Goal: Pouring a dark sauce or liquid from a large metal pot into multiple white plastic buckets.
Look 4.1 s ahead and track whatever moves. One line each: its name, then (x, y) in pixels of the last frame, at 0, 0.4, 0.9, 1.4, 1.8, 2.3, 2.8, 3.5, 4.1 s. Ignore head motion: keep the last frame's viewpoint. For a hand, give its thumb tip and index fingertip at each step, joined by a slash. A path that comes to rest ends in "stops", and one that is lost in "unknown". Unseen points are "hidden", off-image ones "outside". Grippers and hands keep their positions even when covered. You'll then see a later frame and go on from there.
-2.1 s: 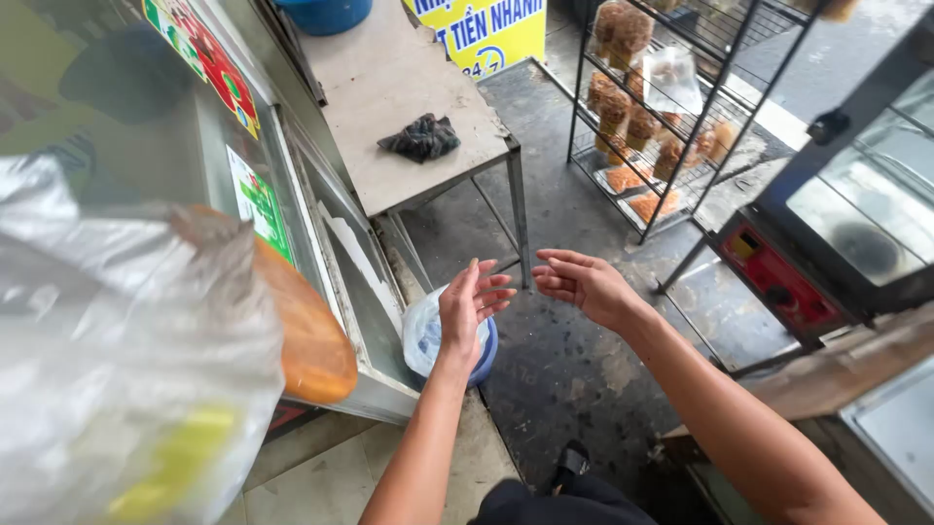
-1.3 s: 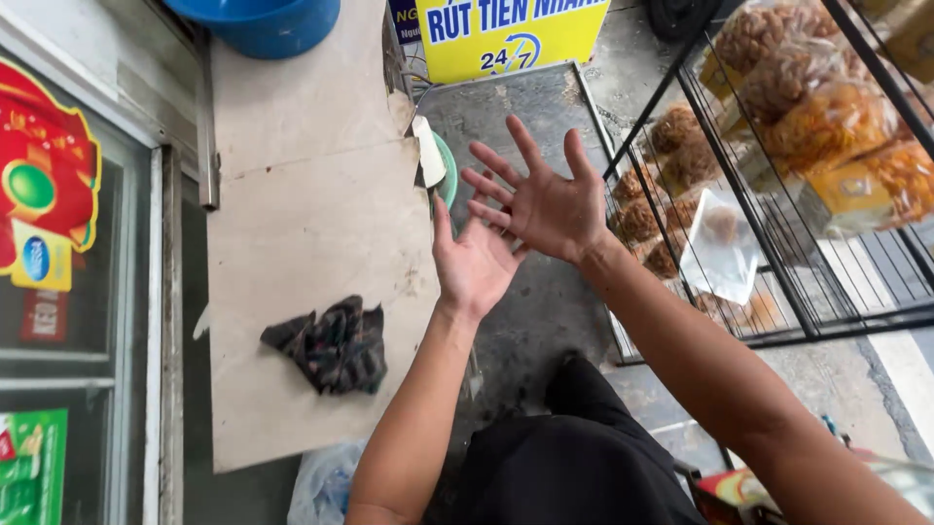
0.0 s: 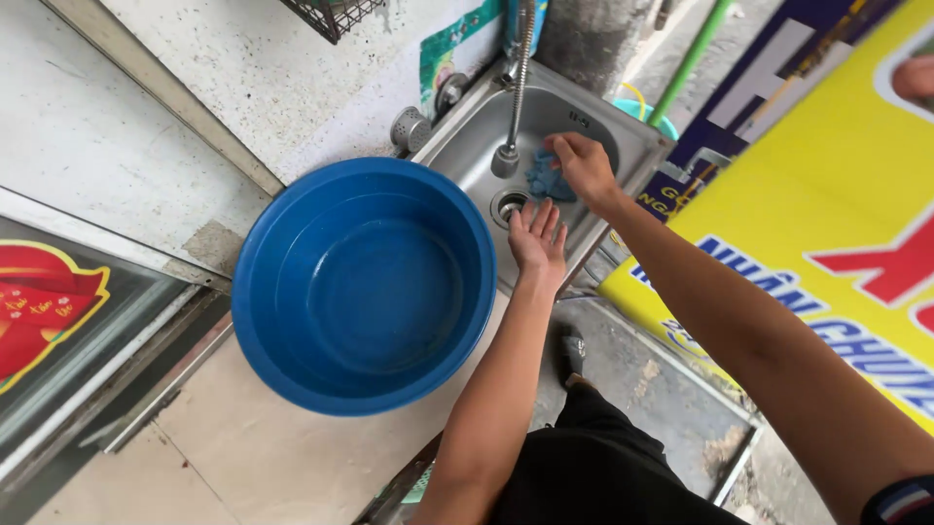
left hand: (514, 211)/(530, 199) (456, 212)/(477, 203) (489, 169)/(498, 178) (461, 218)/(469, 216) (474, 201)/(483, 190) (473, 188)/(468, 189) (475, 196)/(481, 194) (496, 192)/(474, 201) (317, 288)/(251, 310)
right hand: (556, 139)/(545, 142) (506, 95)/(509, 40) (508, 109)/(499, 107) (461, 185)/(456, 195) (478, 192)/(471, 181) (463, 205)/(462, 204) (505, 191)/(496, 189) (477, 78)/(481, 77) (505, 147)/(498, 144)

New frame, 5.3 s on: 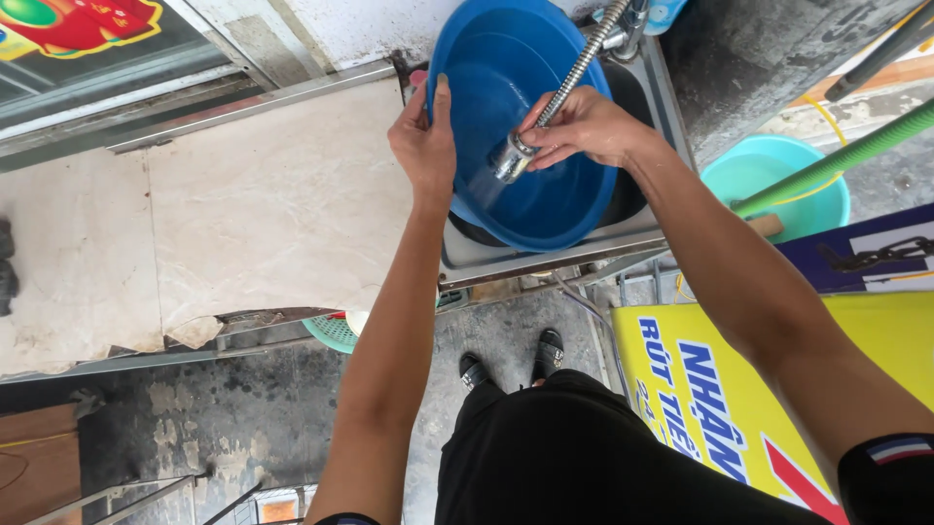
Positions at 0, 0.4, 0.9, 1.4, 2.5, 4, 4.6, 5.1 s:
blue plastic basin: (522, 124) (514, 143) (521, 132) (512, 89) (475, 69) outside outside outside
flexible metal faucet with spray head: (566, 85) (553, 27) (572, 71) (586, 77) (594, 69) hidden hidden hidden
left hand: (444, 85)/(437, 78) (438, 107)/(426, 106) (449, 92)/(438, 77) (513, 62)/(513, 27) (480, 136)/(487, 91) outside outside outside
right hand: (528, 138)/(523, 134) (494, 69)/(495, 61) (532, 138)/(525, 133) (551, 150)/(545, 143) (597, 69)/(604, 42) outside outside outside

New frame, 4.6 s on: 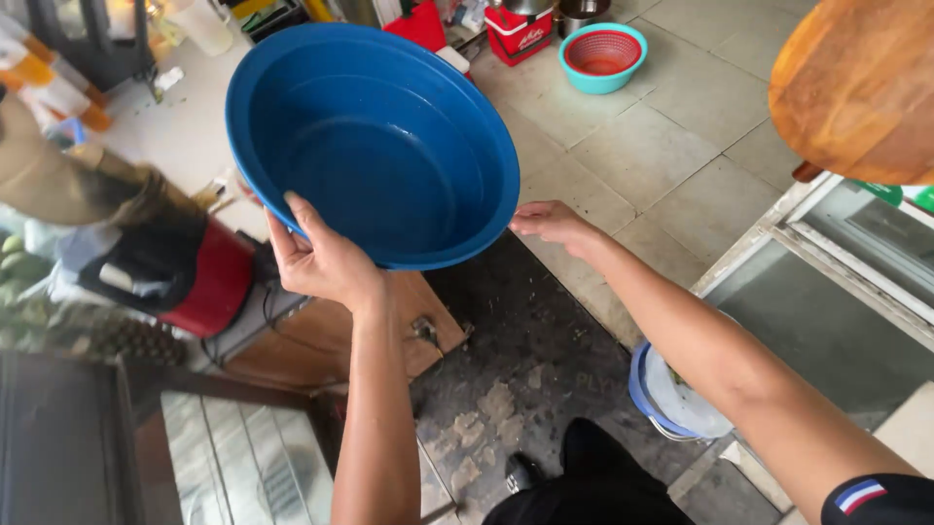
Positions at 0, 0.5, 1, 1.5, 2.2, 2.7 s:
blue plastic basin: (372, 146) outside outside outside outside outside
left hand: (289, 197)/(279, 182) outside outside outside outside outside
right hand: (512, 220)/(510, 218) (573, 68)/(574, 75) outside outside outside outside

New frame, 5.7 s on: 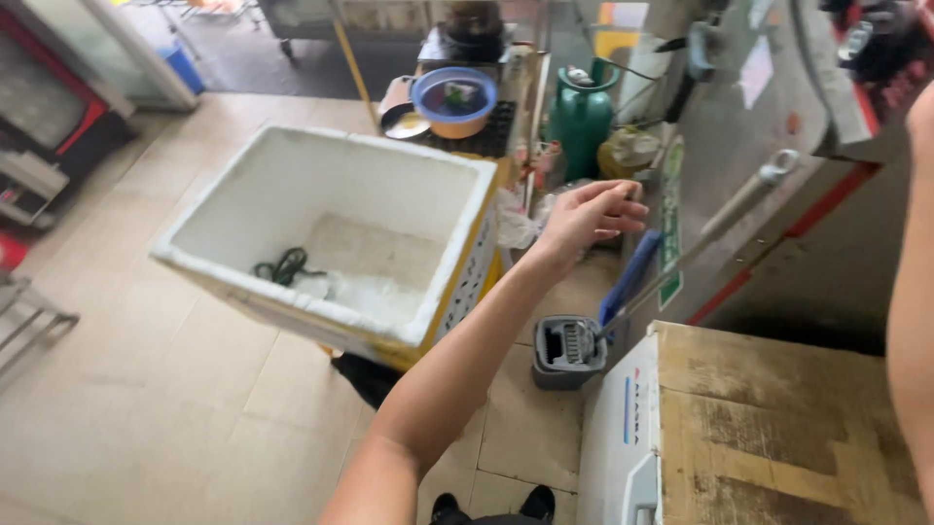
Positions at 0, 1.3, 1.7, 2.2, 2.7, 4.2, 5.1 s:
red plastic colander: (276, 198) (276, 198) (276, 198) (276, 198) (276, 198) (222, 56) outside
turquoise plastic basin: (278, 202) (278, 202) (278, 202) (278, 202) (278, 202) (218, 54) outside
left hand: (620, 188)/(635, 188) outside outside (42, 133)/(38, 123) (166, 139)/(168, 128) (172, 66)/(176, 56) outside
right hand: (841, 40)/(825, 59) (54, 315)/(42, 300) (6, 216)/(11, 216) (126, 113)/(131, 114) (256, 175)/(257, 182) (249, 85)/(252, 89) outside

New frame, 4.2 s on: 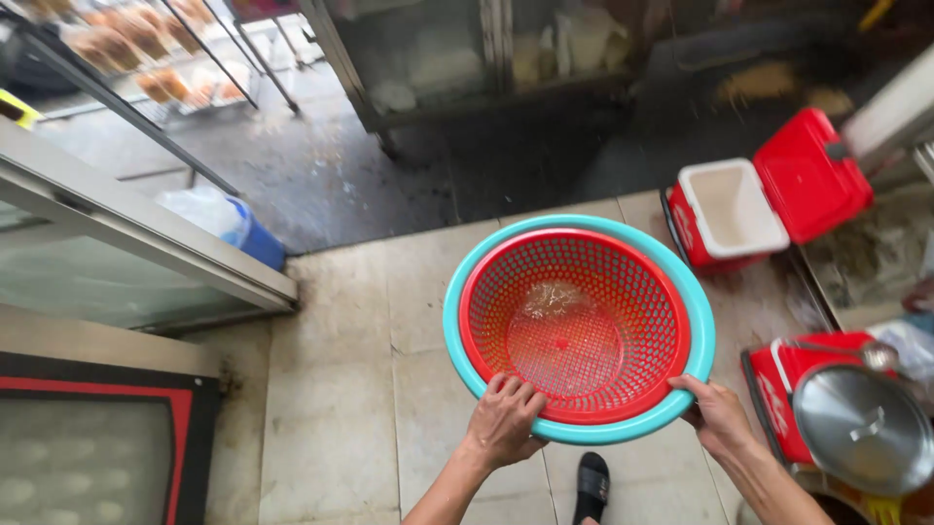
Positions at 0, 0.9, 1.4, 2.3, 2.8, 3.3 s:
red plastic colander: (574, 325) (249, 17) outside outside outside outside
turquoise plastic basin: (579, 331) (259, 24) outside outside outside outside
left hand: (548, 437)/(540, 402) (242, 78)/(236, 60) outside outside outside outside
right hand: (676, 378)/(677, 379) outside outside outside outside outside

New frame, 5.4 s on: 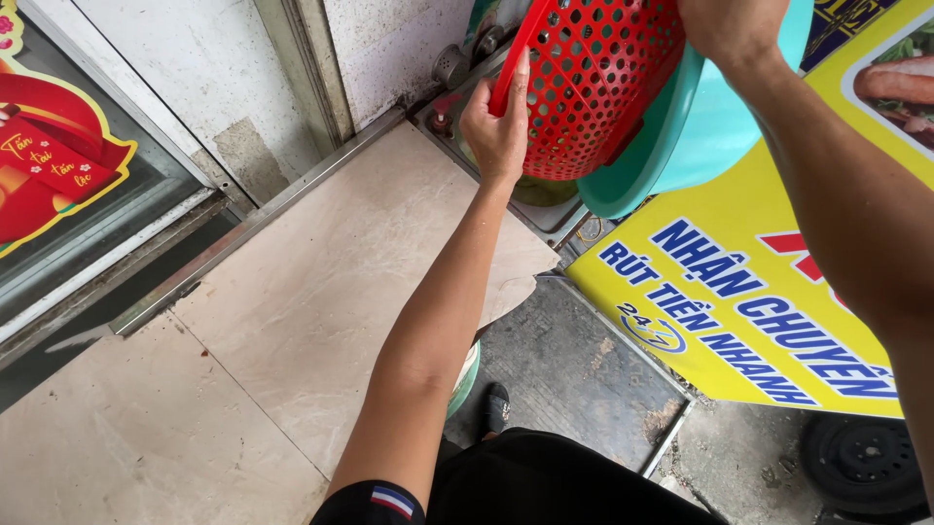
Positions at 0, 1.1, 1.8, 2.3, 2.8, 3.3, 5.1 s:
red plastic colander: (591, 80) (611, 92) (594, 176) (455, 234) (448, 246) (450, 242) outside
turquoise plastic basin: (698, 117) (703, 145) (593, 205) (461, 233) (458, 238) (459, 237) outside
left hand: (523, 68)/(525, 92) (547, 79)/(542, 108) (631, 324)/(592, 285) (539, 357)/(515, 343) (533, 364)/(507, 350) (536, 364)/(506, 351) outside
right hand: outside/(716, 6) (754, 20)/(765, 29) (755, 201)/(726, 188) (568, 198)/(594, 164) (432, 141)/(422, 118) (394, 127)/(388, 110) outside

